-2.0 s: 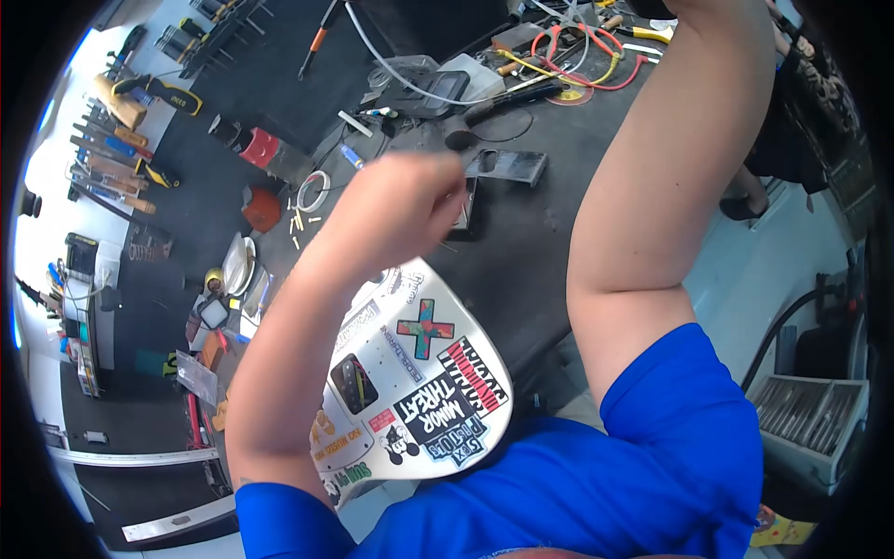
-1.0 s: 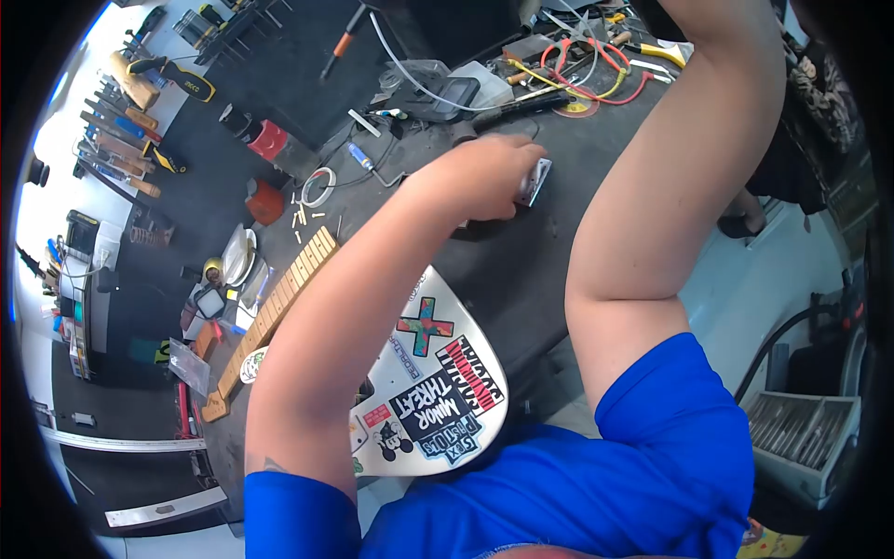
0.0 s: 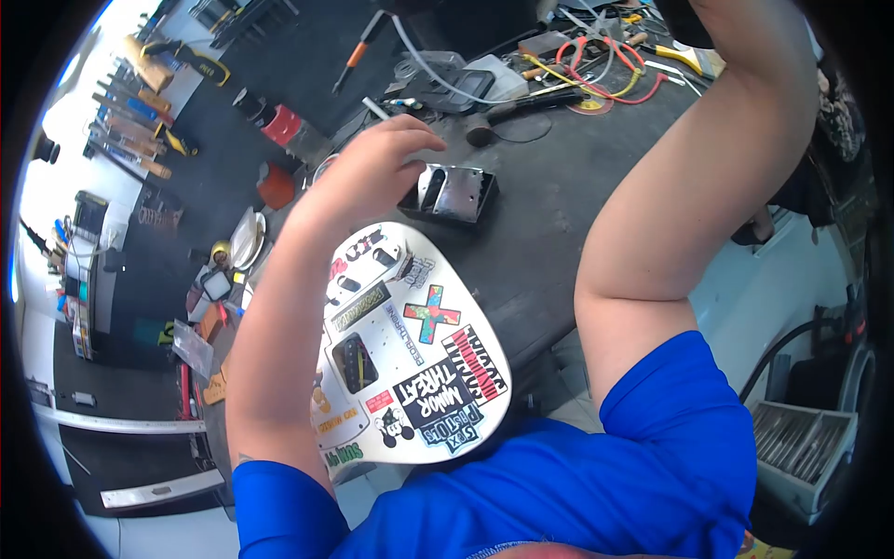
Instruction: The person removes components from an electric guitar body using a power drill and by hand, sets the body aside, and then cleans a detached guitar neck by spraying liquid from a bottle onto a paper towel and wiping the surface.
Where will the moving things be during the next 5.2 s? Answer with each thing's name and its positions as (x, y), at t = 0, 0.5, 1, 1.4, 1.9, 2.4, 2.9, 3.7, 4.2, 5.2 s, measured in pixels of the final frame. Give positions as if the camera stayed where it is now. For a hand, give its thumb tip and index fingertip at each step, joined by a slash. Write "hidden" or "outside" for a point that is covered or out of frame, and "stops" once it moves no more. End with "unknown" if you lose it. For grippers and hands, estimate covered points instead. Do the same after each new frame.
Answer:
teal cordless drill: (412, 6) outside (699, 121) (671, 156) (677, 161) stops
left hand: (421, 171)/(441, 149) (248, 377)/(250, 359) (264, 430)/(262, 416) (330, 375)/(326, 364) (335, 366)/(334, 362) (296, 346)/(303, 345) (324, 365)/(328, 366) (325, 360)/(330, 347) (337, 382)/(344, 363) (335, 241)/(346, 251)

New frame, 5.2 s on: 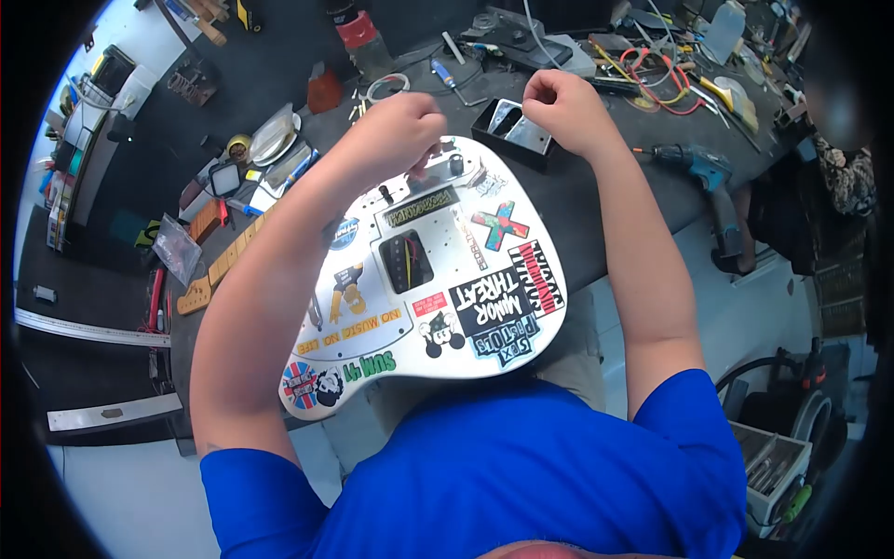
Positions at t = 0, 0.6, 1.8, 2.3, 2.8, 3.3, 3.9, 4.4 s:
left hand: (435, 128)/(436, 143) (445, 91)/(459, 80) (270, 238)/(274, 216) (294, 220)/(297, 208) (295, 221)/(298, 216) stops
right hand: (526, 113)/(530, 106) (547, 92)/(542, 85) (416, 149)/(448, 144) (457, 164)/(453, 150) (458, 174)/(481, 163) (456, 173)/(440, 160) (460, 166)/(458, 153) (469, 174)/(475, 159)

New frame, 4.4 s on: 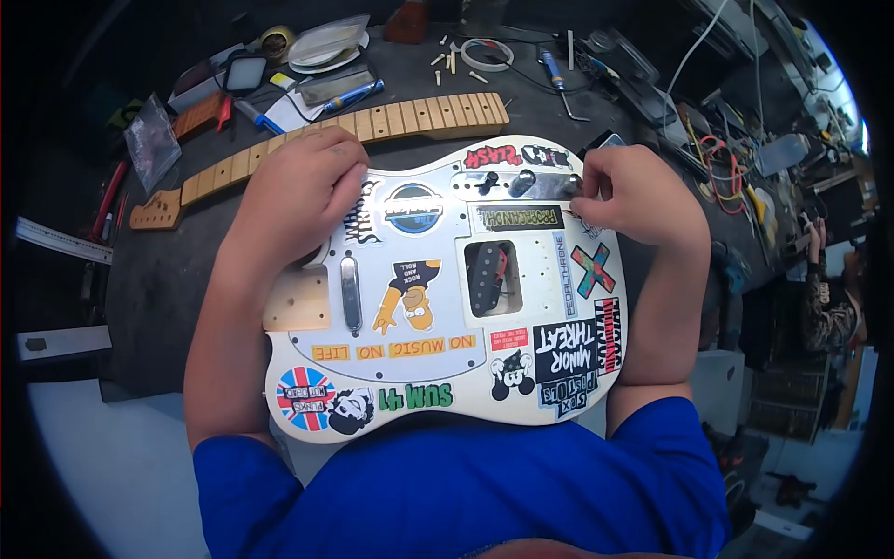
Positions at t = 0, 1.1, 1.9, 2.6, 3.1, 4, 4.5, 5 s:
white sticker-covered guitar body: (457, 291) (447, 295) (447, 292) (403, 282) (390, 163) (47, 263) stops
left hand: (358, 169)/(356, 168) (351, 170)/(352, 162) (257, 402)/(280, 384) (161, 388)/(153, 336) unknown
right hand: (588, 207)/(597, 192) (555, 177)/(558, 158) (548, 170)/(542, 134) (569, 154)/(551, 123) (611, 120)/(563, 103) (387, 249)/(380, 211) (411, 260)/(407, 233) (430, 271)/(428, 245)

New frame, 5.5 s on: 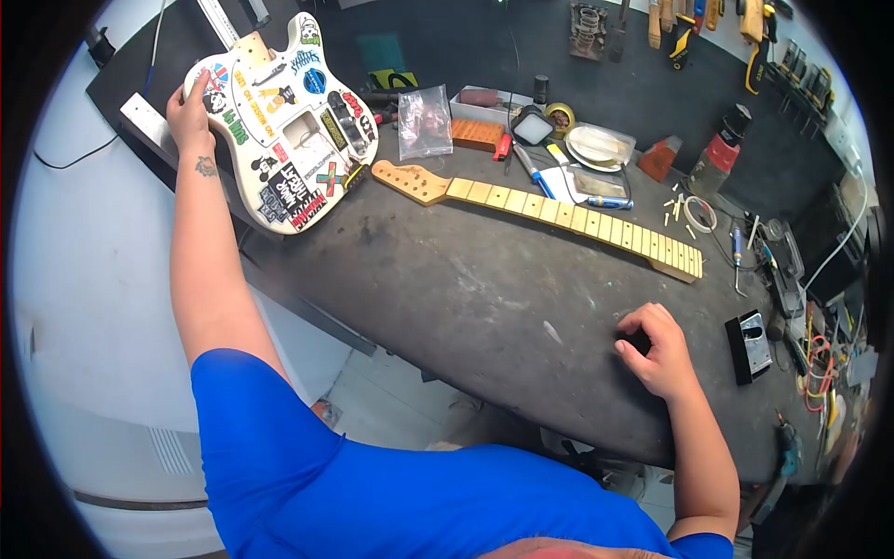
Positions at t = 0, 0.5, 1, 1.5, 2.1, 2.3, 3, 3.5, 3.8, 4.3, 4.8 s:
black single-coil guitar pickup: (355, 176) (355, 176) (355, 176) (355, 176) (347, 176) (348, 176) (310, 170) (311, 169) (312, 170) (325, 168) (328, 171)
left hand: (206, 72)/(195, 80) (288, 130)/(283, 122) (313, 149)/(310, 142) (324, 168)/(315, 162) (356, 186)/(347, 177) (356, 180)/(346, 171) (314, 171)/(326, 164) (312, 169)/(325, 162) (313, 169)/(324, 163) (332, 170)/(328, 160) (332, 172)/(328, 160)

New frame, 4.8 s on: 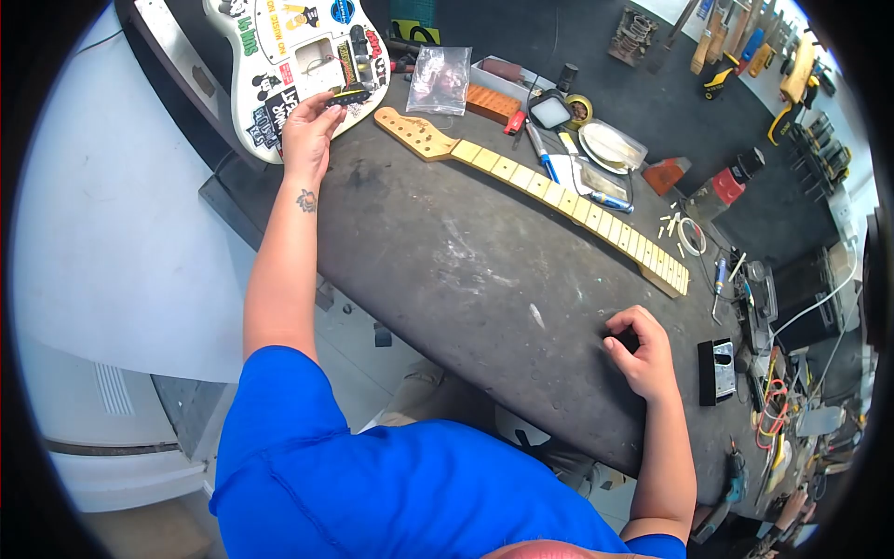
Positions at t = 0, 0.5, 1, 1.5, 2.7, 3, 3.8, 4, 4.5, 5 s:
white sticker-covered guitar body: (300, 52) (300, 52) (300, 52) (300, 52) (302, 41) (322, 21) (357, 14) (370, 12) (377, 16) (381, 32)
black single-coil guitar pickup: (348, 96) (349, 94) (323, 49) (320, 52) (397, 21) stops
left hand: (335, 107)/(333, 94) (336, 106)/(332, 95) (321, 59)/(316, 48) (305, 62)/(305, 55) (278, 44)/(262, 53) (301, 20)/(285, 35) (344, 5)/(328, 22) (358, 3)/(343, 18) (348, 2)/(343, 12) (351, 13)/(346, 25)

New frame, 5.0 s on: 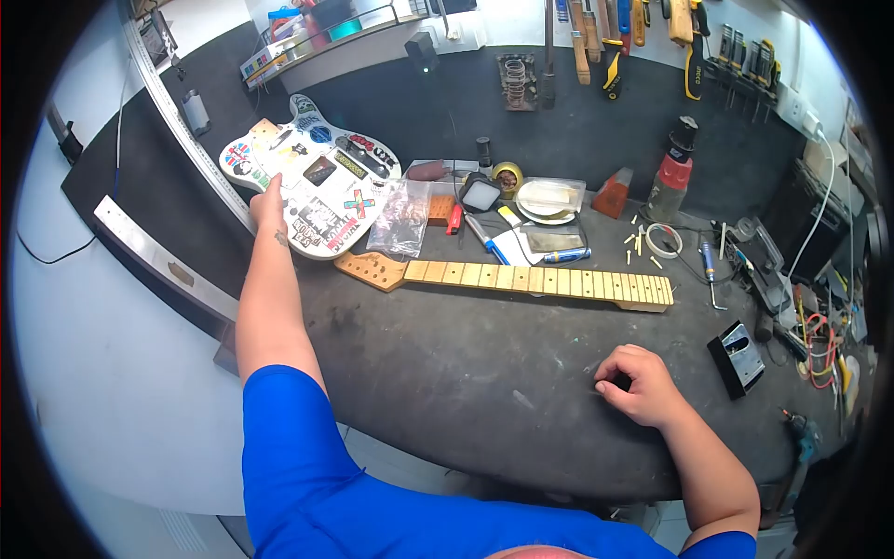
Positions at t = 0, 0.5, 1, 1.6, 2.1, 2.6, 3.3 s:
maple guitar neck: (511, 278) (511, 278) (524, 283) (517, 362) (515, 376) (541, 386) (559, 384)
left hand: (278, 173)/(281, 183) (295, 188)/(253, 184) (458, 302)/(458, 273) (470, 378)/(473, 341) (490, 402)/(487, 364) (489, 399)/(484, 363) (478, 393)/(482, 362)
right hand: (602, 388)/(606, 381) (603, 387)/(607, 379) (611, 391)/(613, 382) (638, 404)/(656, 344) (646, 439)/(663, 393) (682, 423)/(701, 392) (744, 406)/(753, 397)

